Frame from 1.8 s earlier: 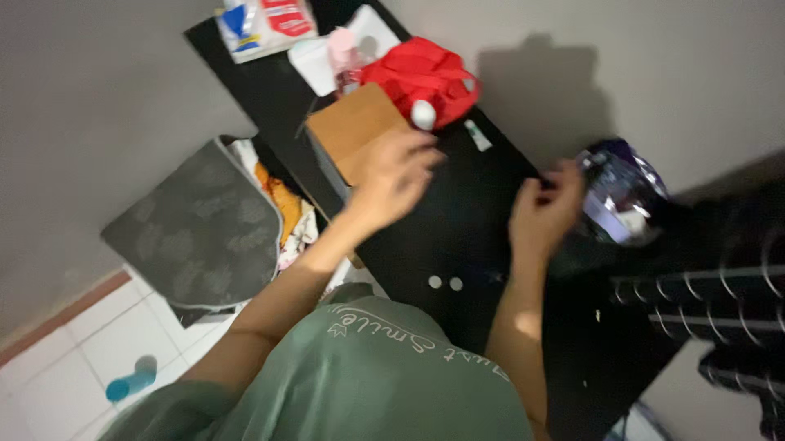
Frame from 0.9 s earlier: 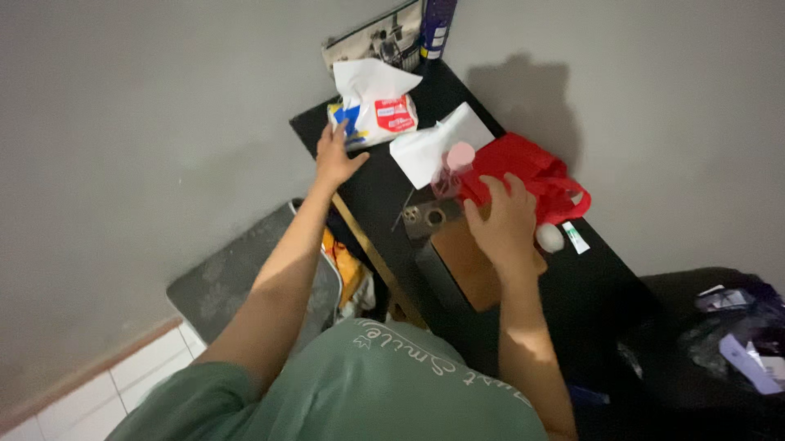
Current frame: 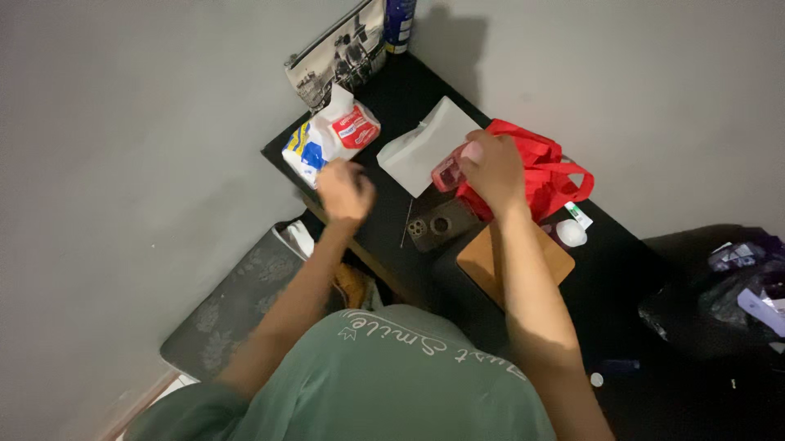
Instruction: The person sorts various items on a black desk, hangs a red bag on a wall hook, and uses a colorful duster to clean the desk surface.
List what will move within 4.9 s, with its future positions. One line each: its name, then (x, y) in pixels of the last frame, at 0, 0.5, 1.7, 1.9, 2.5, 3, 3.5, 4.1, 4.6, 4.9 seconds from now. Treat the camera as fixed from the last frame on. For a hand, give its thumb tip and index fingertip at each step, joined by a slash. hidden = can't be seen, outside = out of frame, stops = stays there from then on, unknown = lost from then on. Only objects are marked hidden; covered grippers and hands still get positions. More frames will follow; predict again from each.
pink bottle with pink cap: (455, 167) (485, 164) (659, 214) (682, 274) (605, 296) stops
white paper envelope: (427, 146) (437, 144) (380, 192) stops
dark box with wooden lid: (500, 265) (500, 265) (500, 265) (500, 265) (521, 267) (510, 263) (506, 248) (460, 80) (441, 52) (437, 40)
left hand: (363, 177)/(349, 160) (399, 157)/(391, 151) (407, 216)/(390, 190) (472, 249)/(473, 217) (485, 253)/(484, 227) (457, 244)/(468, 231) (441, 229)/(459, 213) (407, 57)/(422, 57) (389, 33)/(402, 41) (380, 26)/(378, 31)
right hand: (464, 160)/(471, 137) (493, 163)/(510, 133) (686, 232)/(770, 215) (704, 271)/(766, 265) (619, 292)/(658, 279) (495, 326)/(525, 279) (483, 306)/(534, 258) (443, 137)/(511, 89) (423, 104)/(478, 60) (415, 96)/(471, 53)

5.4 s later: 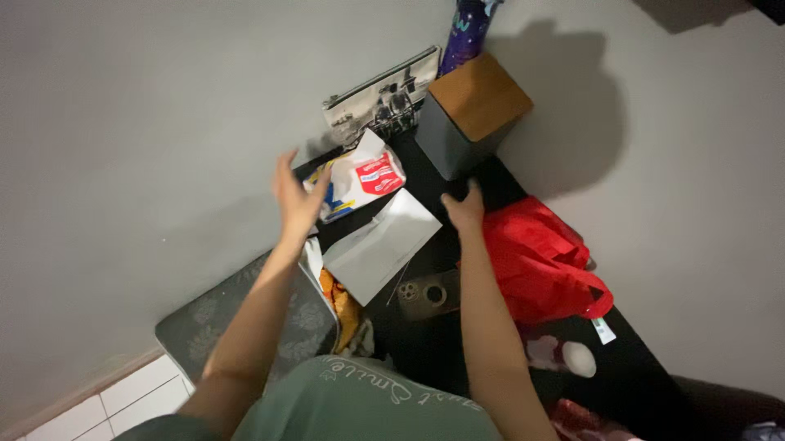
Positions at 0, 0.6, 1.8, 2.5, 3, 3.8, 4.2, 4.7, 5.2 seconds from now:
white tissue pack with red and blue print: (361, 179) (363, 179) (478, 101) stops
pink bottle with pink cap: (589, 423) (589, 423) (589, 423) (589, 423) (589, 423) (575, 394) (464, 197) (429, 162) (433, 160)
purple bottle with white cap: (561, 355) (561, 355) (561, 355) (546, 363) (443, 206) (420, 119) (417, 128) stops
left hand: (333, 175)/(301, 151) (336, 205)/(321, 187) (429, 152)/(432, 129) (445, 337)/(460, 316) (458, 223)/(444, 192) (430, 152)/(412, 99) (387, 233)/(379, 199) (365, 260)/(357, 228) (353, 257)/(333, 230)
right hand: (442, 195)/(475, 176) (423, 213)/(438, 195) (483, 245)/(505, 225) (546, 363)/(582, 359) (447, 242)/(475, 205) (575, 388)/(599, 387) (469, 189)/(483, 183) (432, 160)/(442, 137) (445, 218)/(454, 189)

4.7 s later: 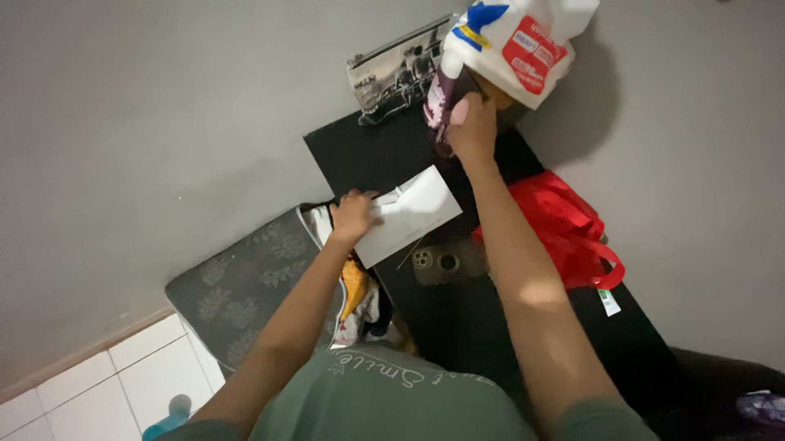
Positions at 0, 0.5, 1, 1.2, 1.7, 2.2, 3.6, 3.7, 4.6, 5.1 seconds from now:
translucent phone case with strap: (448, 262) (448, 262) (447, 273) (466, 277) (504, 176) outside (534, 26) (536, 24) (533, 44) (533, 44)
thin metal stick: (410, 254) (410, 254) (412, 251) (415, 248) (428, 239) (421, 245) hidden hidden hidden hidden
red tote bag: (558, 229) (558, 229) (558, 229) (558, 229) (558, 229) (558, 229) (558, 229) (558, 229) (571, 248) (643, 325)
left hand: (380, 225)/(374, 193) (370, 221)/(350, 194) (403, 269)/(399, 262) (412, 272)/(405, 262) (413, 261)/(408, 260) (409, 260)/(401, 256) (502, 41)/(508, 37) (508, 33)/(513, 30) (520, 142)/(525, 136) (513, 253)/(540, 211)
right hand: (453, 126)/(466, 101) (464, 185)/(477, 155) (474, 258)/(474, 249) (497, 264)/(499, 259) (559, 160)/(568, 156) outside (541, 68)/(553, 66) (548, 61)/(557, 60) (554, 270)/(597, 252) (624, 277)/(634, 264)

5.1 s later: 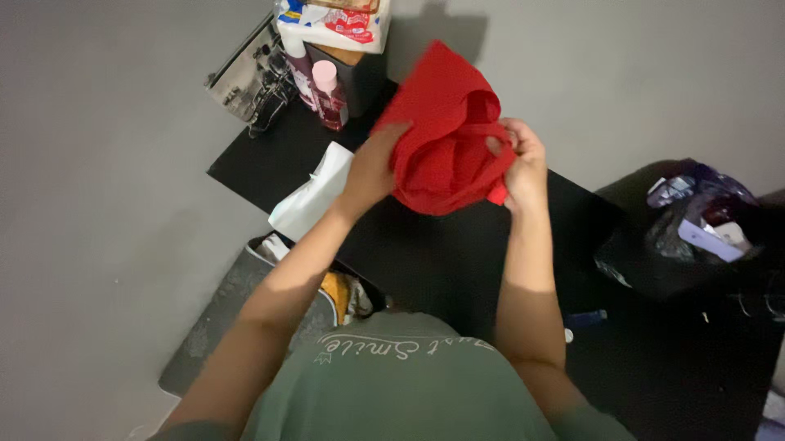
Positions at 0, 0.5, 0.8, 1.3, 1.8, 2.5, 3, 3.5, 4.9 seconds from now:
red tote bag: (444, 132) (389, 292) (349, 431) outside outside outside outside (222, 345) (203, 360)
white packet with red stripe: hidden hidden hidden (311, 198) (311, 198) (311, 198) (311, 198) (302, 203) (303, 46)
left hand: (405, 165)/(402, 118) (277, 148)/(293, 133) (192, 300)/(180, 277) outside outside outside outside (235, 370)/(230, 365) (176, 342)/(169, 338)
right hand: (494, 138)/(495, 124) (522, 209)/(507, 198) (504, 249)/(458, 217) outside outside outside (319, 285)/(320, 275) (311, 214)/(318, 206) (347, 74)/(339, 51)

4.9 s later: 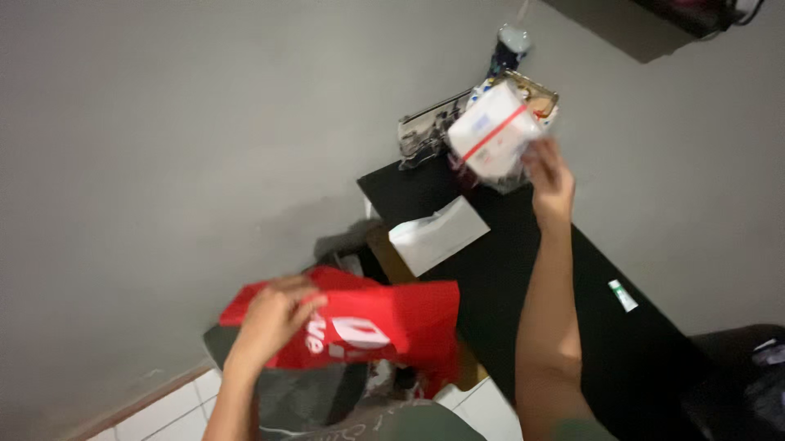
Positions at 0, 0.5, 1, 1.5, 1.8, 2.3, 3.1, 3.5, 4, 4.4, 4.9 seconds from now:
red tote bag: (356, 323) (420, 244) (392, 251) (167, 401) outside outside hidden hidden hidden hidden hidden
white packet with red stripe: (495, 131) (525, 86) (527, 83) hidden hidden hidden hidden hidden hidden hidden hidden
left hand: (326, 302)/(316, 297) (395, 210)/(382, 203) (358, 221)/(343, 217) outside outside outside unknown
right hand: (530, 162)/(530, 144) (556, 82)/(556, 74) (516, 108)/(543, 77) (249, 305)/(227, 260) outside outside unknown

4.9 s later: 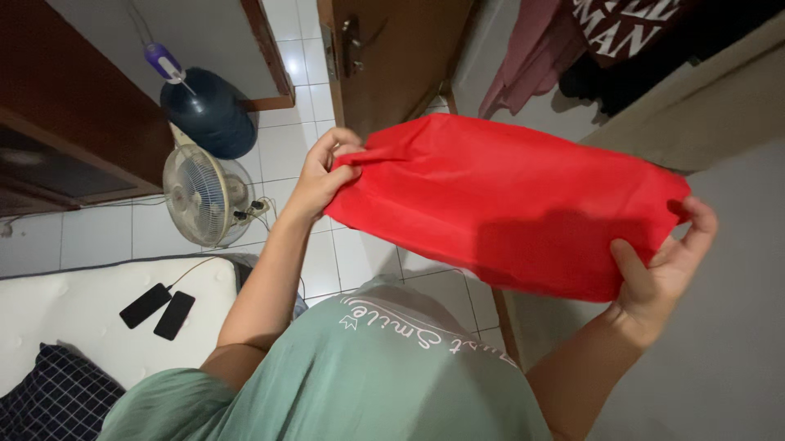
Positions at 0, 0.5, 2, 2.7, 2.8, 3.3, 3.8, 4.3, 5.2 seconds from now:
red tote bag: (503, 206) (468, 199) (403, 151) (391, 158) (389, 167) (441, 183) (452, 172) (389, 183) (437, 184)
left hand: (356, 166)/(351, 153) (360, 138)/(349, 153) (290, 75)/(274, 68) (255, 69)/(235, 50) (263, 79)/(243, 62) (276, 201)/(313, 128) (304, 77)/(305, 60) (433, 127)/(444, 101) (307, 86)/(316, 86)
right hand: (619, 243)/(684, 207) (601, 237)/(612, 223) (498, 229)/(566, 166) (566, 217)/(570, 213) (579, 235)/(572, 227) (653, 189)/(655, 199) (652, 166)/(666, 185) (450, 135)/(457, 112) (613, 152)/(593, 141)

